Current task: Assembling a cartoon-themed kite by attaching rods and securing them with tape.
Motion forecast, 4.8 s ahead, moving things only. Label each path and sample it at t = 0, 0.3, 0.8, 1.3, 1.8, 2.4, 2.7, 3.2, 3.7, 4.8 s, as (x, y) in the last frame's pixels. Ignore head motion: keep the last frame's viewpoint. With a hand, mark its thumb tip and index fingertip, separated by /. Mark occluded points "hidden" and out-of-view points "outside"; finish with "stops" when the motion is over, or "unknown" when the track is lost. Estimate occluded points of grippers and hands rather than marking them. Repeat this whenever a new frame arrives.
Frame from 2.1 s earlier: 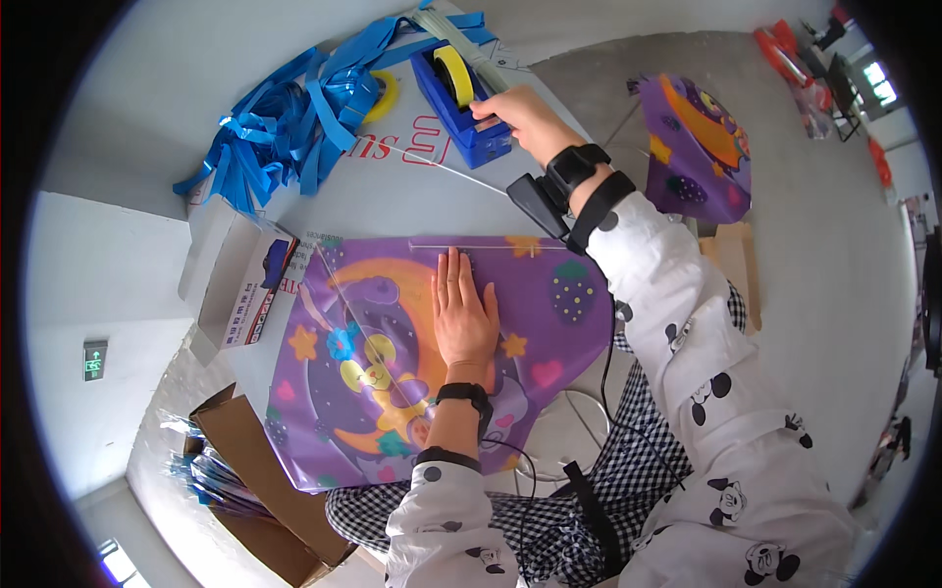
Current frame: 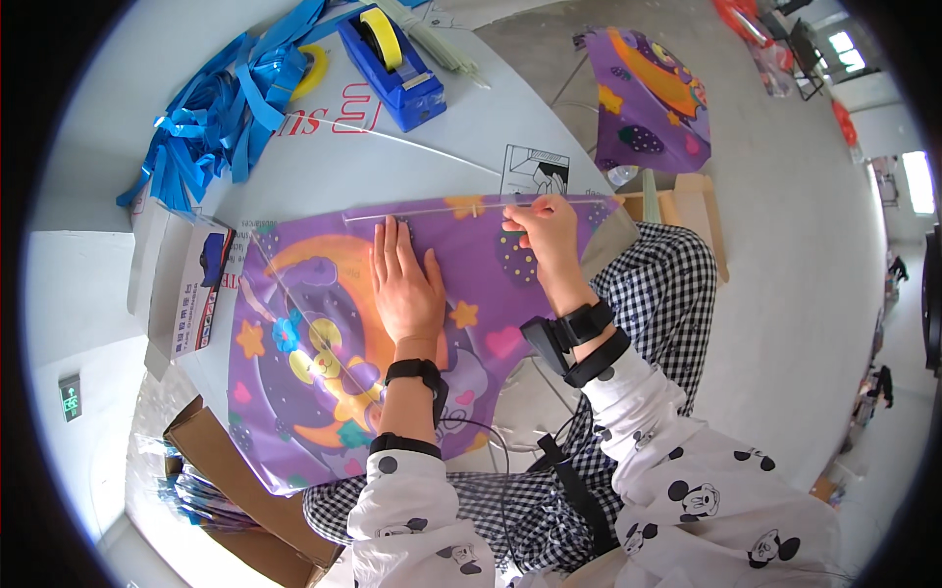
right hand: (511, 208)/(528, 204) (511, 210)/(529, 205) (512, 210)/(528, 205) (509, 201)/(522, 202) (507, 192)/(513, 199) (510, 192)/(516, 202) (507, 205)/(530, 218) (455, 112)/(475, 99) (399, 49)/(401, 56) (424, 116)/(427, 126)

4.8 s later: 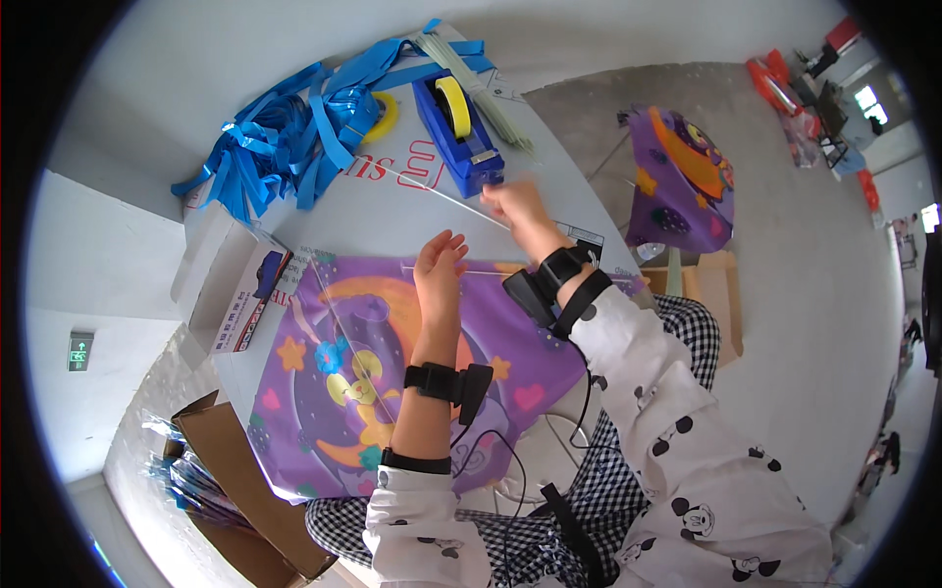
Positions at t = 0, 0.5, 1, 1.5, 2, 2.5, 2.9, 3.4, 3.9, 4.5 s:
purple cartoon kite sheet: (397, 360) (397, 360) (397, 360) (397, 360) (397, 360) (397, 360) (397, 360) (397, 360) (391, 370) (426, 355)
thin white kite rod: (474, 210) (474, 210) (474, 210) (474, 210) (474, 210) (474, 210) (474, 210) (474, 210) (469, 233) (435, 435)
piece of clear tape: hidden (498, 297) (521, 298) (502, 279) (489, 281) (491, 280) (490, 274) hidden hidden hidden
left hand: (448, 252)/(448, 234) (491, 303)/(497, 295) (516, 316)/(519, 319) (495, 290)/(496, 304) (481, 287)/(481, 302) (486, 285)/(484, 301) (490, 279)/(482, 306) (476, 333)/(462, 324) (431, 502)/(396, 479) (480, 432)/(454, 398)
right hand: (478, 185)/(479, 194) (521, 283)/(501, 279) (533, 262)/(527, 271) (504, 266)/(514, 269) (490, 265)/(498, 265) (489, 264)/(500, 261) (487, 262)/(498, 249) (487, 272)/(475, 269) (506, 216)/(506, 211) (562, 341)/(560, 343)

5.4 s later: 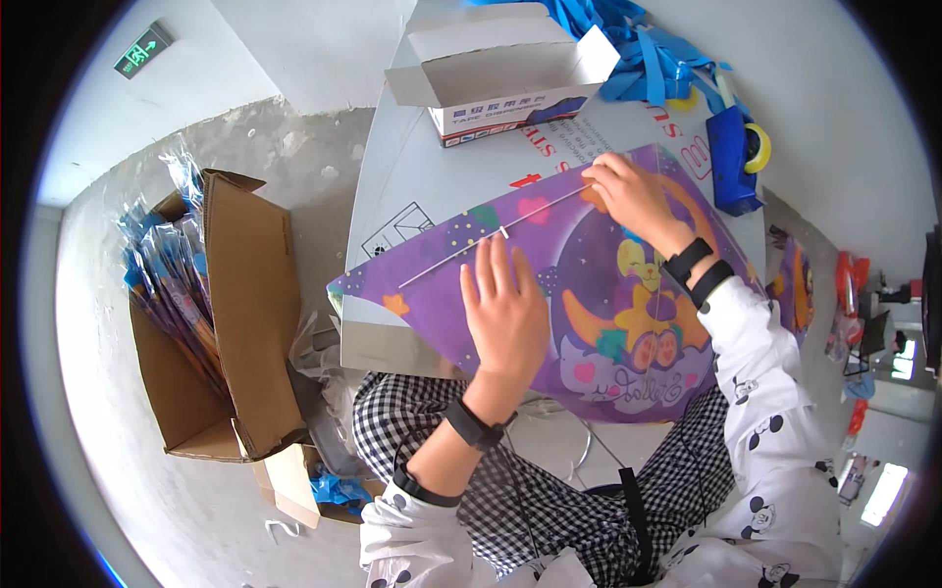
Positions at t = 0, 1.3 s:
purple cartoon kite sheet: (603, 287) (581, 299)
thin white kite rod: (523, 219) (444, 239)
left hand: (533, 290)/(515, 249) (474, 291)/(446, 268)
right hand: (598, 186)/(590, 179) (472, 242)/(470, 230)

